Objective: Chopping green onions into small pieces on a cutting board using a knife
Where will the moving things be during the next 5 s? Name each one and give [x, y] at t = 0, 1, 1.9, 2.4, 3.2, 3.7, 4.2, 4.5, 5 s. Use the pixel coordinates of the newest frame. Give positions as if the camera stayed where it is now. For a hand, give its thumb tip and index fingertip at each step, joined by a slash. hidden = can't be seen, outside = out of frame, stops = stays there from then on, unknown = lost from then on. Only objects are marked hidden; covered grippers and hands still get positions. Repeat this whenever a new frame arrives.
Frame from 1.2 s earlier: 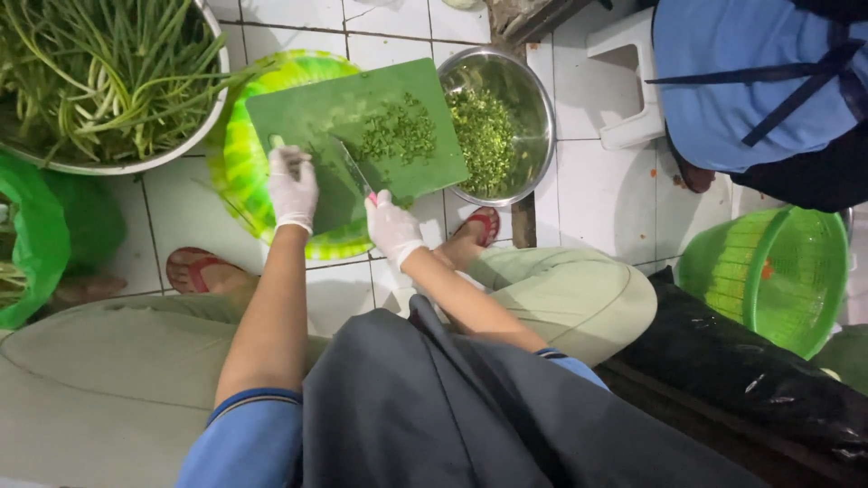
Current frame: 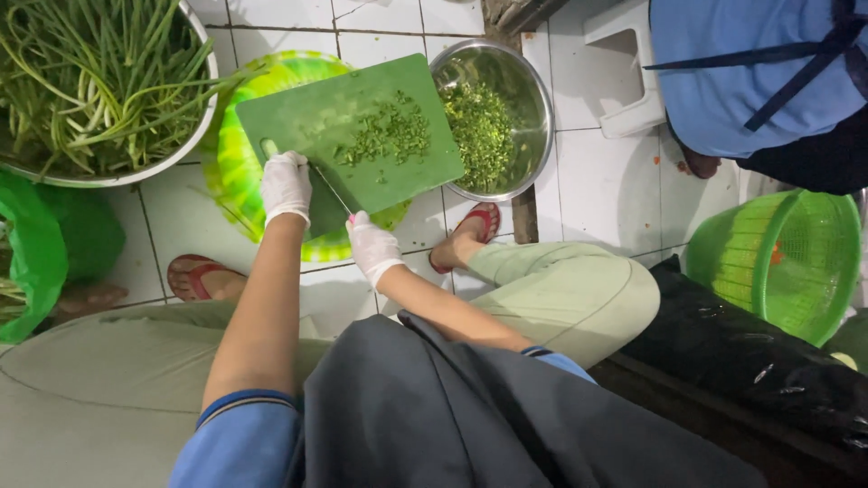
pink-handled knife: [335, 194] [387, 151] [332, 117] [353, 132] [396, 169] [469, 143] [477, 148] [456, 156] [433, 162]
pile of chopped green onions: [389, 134] [407, 128] [475, 128] stops
left hand: [304, 169]/[304, 165] [291, 195]/[265, 171] stops
right hand: [346, 221]/[358, 224] [391, 180]/[404, 182] [334, 144]/[344, 155] [353, 164]/[362, 171] [399, 203]/[405, 189] [461, 180]/[465, 183] [470, 183]/[474, 175] [447, 163]/[445, 168] [438, 193]/[434, 191]

